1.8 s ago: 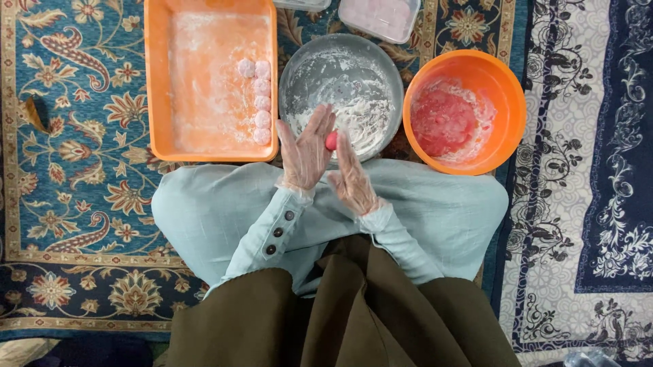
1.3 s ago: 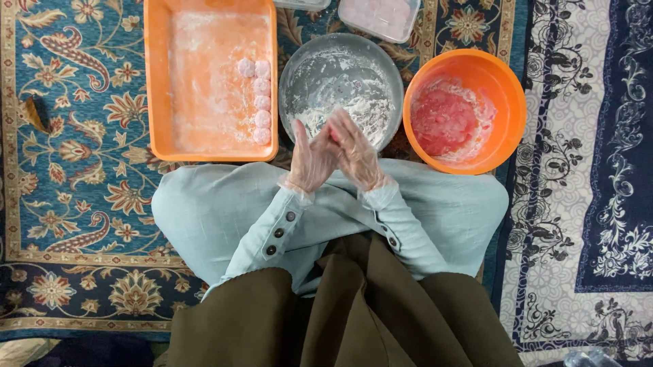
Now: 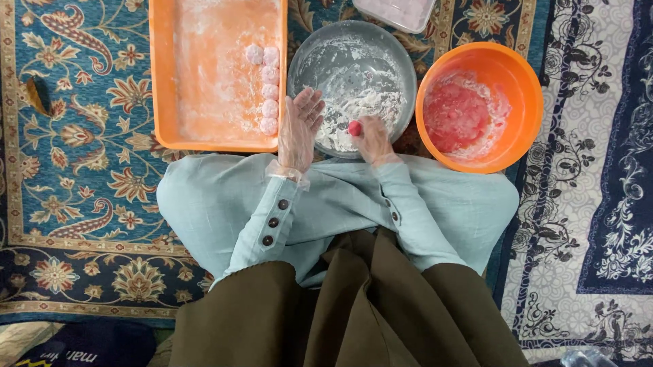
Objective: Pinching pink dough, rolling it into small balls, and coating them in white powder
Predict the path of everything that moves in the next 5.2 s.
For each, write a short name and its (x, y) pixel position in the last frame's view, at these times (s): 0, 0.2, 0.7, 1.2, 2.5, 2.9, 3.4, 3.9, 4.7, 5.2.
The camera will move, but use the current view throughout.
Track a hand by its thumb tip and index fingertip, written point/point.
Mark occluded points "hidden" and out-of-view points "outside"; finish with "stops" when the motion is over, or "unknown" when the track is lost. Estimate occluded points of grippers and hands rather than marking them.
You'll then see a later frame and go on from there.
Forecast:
small pink dough ball: (354, 128) (341, 122) (341, 130) (332, 119) (352, 124) hidden hidden hidden hidden hidden
left hand: (285, 99)/(309, 89) (284, 100)/(308, 89) (283, 100)/(306, 89) (282, 100)/(306, 90) (342, 124)/(345, 124) (357, 137)/(357, 119) (341, 110)/(340, 104) (351, 125)/(353, 126) (341, 116)/(333, 116) (341, 118)/(340, 119)
right hand: (350, 138)/(357, 121) (337, 129)/(342, 121) (330, 140)/(343, 129) (334, 126)/(333, 116) (379, 132)/(378, 127) (383, 133)/(379, 126) stops

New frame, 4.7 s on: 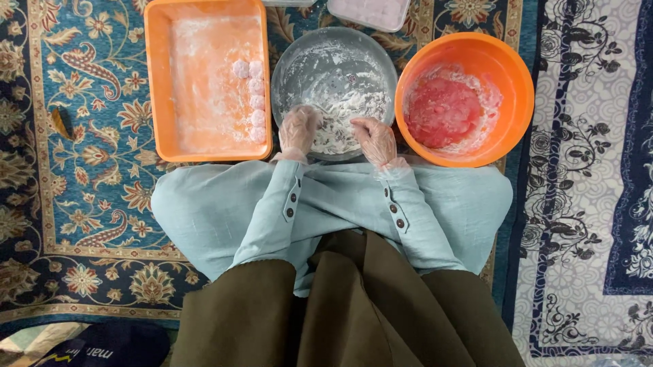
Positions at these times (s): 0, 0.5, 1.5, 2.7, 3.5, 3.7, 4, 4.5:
left hand: (319, 115)/(314, 115) (318, 116)/(318, 118) (332, 126)/(332, 122) (220, 77)/(216, 75) (228, 80)/(228, 77) (223, 80)/(220, 78) (206, 86)/(200, 84) (218, 89)/(205, 86)
right hand: (356, 125)/(351, 120) (357, 126)/(350, 119) (354, 126)/(348, 120) (342, 130)/(339, 124) (336, 125)/(333, 119) (337, 123)/(333, 117) (339, 121)/(336, 114) (420, 78)/(422, 67)

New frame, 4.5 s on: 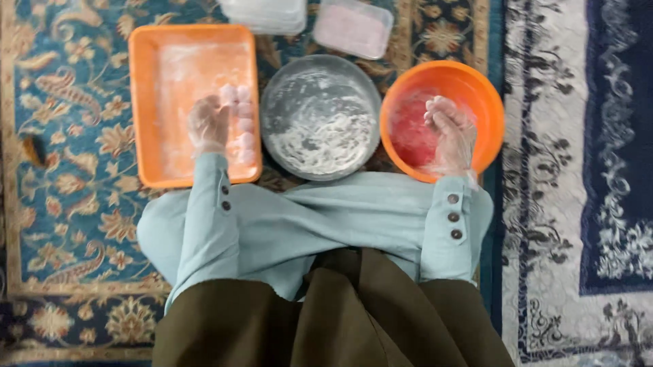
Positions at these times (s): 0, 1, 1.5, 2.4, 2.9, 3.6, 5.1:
stretchy piece of pink dough: hidden hidden hidden (442, 152) (444, 146) (440, 149) (410, 146)
left hand: (232, 106)/(220, 102) (331, 144)/(326, 138) (440, 183)/(441, 143) (435, 158)/(439, 138) (431, 154)/(432, 144) (430, 156)/(427, 152) (402, 155)/(402, 134)
right hand: (432, 115)/(434, 105) (422, 153)/(422, 146) (426, 145)/(425, 144) (444, 152)/(449, 140) (435, 153)/(443, 136) (442, 153)/(435, 146) (414, 155)/(419, 138)

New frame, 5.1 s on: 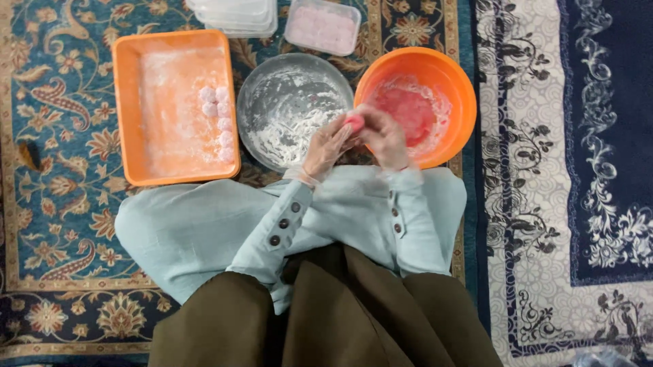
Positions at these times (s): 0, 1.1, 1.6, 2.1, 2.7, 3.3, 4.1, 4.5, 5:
stretchy piece of pink dough: (354, 122) (297, 157) (301, 152) (277, 139) (271, 136) (285, 142) (293, 138) (279, 133) (284, 142)
left hand: (350, 133)/(349, 114) (305, 159)/(306, 154) (298, 152)/(299, 149) (279, 139)/(282, 136) (263, 137)/(274, 126) (286, 144)/(288, 139) (279, 138)/(282, 132) (282, 136)/(284, 129) (287, 143)/(288, 133)
right hand: (357, 128)/(358, 112) (307, 157)/(301, 156) (323, 148)/(327, 141) (382, 117)/(380, 109) (370, 112)/(376, 112) (284, 149)/(282, 137) (309, 134)/(311, 125) (284, 164)/(281, 125) (278, 156)/(285, 120)

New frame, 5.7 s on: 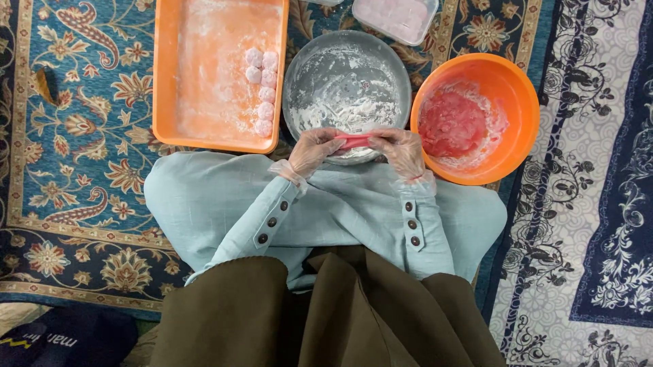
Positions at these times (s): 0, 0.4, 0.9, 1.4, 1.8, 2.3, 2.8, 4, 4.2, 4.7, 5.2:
stretchy piece of pink dough: (354, 141) (360, 137) (349, 129) (347, 137) (345, 138) (352, 135) (358, 130) (347, 141) (347, 141) (357, 135) (362, 129)
right hand: (370, 140)/(373, 131) (382, 133)/(387, 125) (345, 151)/(356, 116) (337, 154)/(355, 113) (347, 145)/(347, 136) (372, 135)/(376, 129) (374, 131)/(375, 120) (344, 152)/(343, 134) (353, 146)/(353, 135) (378, 133)/(380, 126) (379, 132)/(378, 114)

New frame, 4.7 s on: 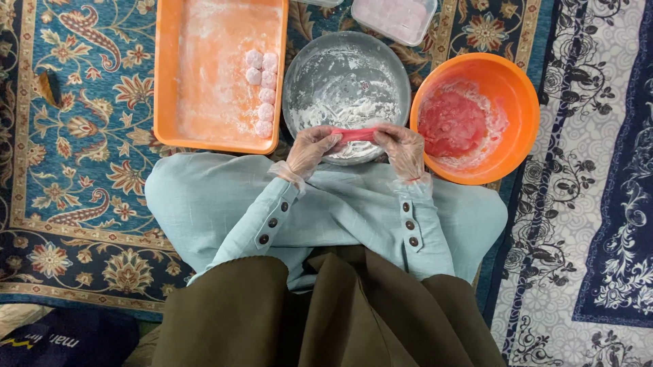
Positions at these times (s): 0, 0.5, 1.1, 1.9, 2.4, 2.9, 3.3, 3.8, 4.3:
stretchy piece of pink dough: (356, 135) (362, 129) (344, 131) (353, 139) (361, 133) (338, 129) (346, 141) (345, 139) (355, 136)
left hand: (342, 135)/(342, 130) (343, 131)/(351, 127) (340, 134)/(342, 128) (346, 137)/(345, 134) (344, 133)/(344, 130) (343, 134)/(345, 124) (352, 147)/(352, 136) (346, 141)/(345, 136) (344, 135)/(344, 129)
right hand: (377, 133)/(379, 126) (378, 131)/(377, 114) (357, 142)/(365, 114) (364, 141)/(365, 128) (377, 131)/(378, 122) (342, 156)/(347, 117) (332, 157)/(342, 124) (350, 145)/(351, 134) (368, 136)/(370, 127)

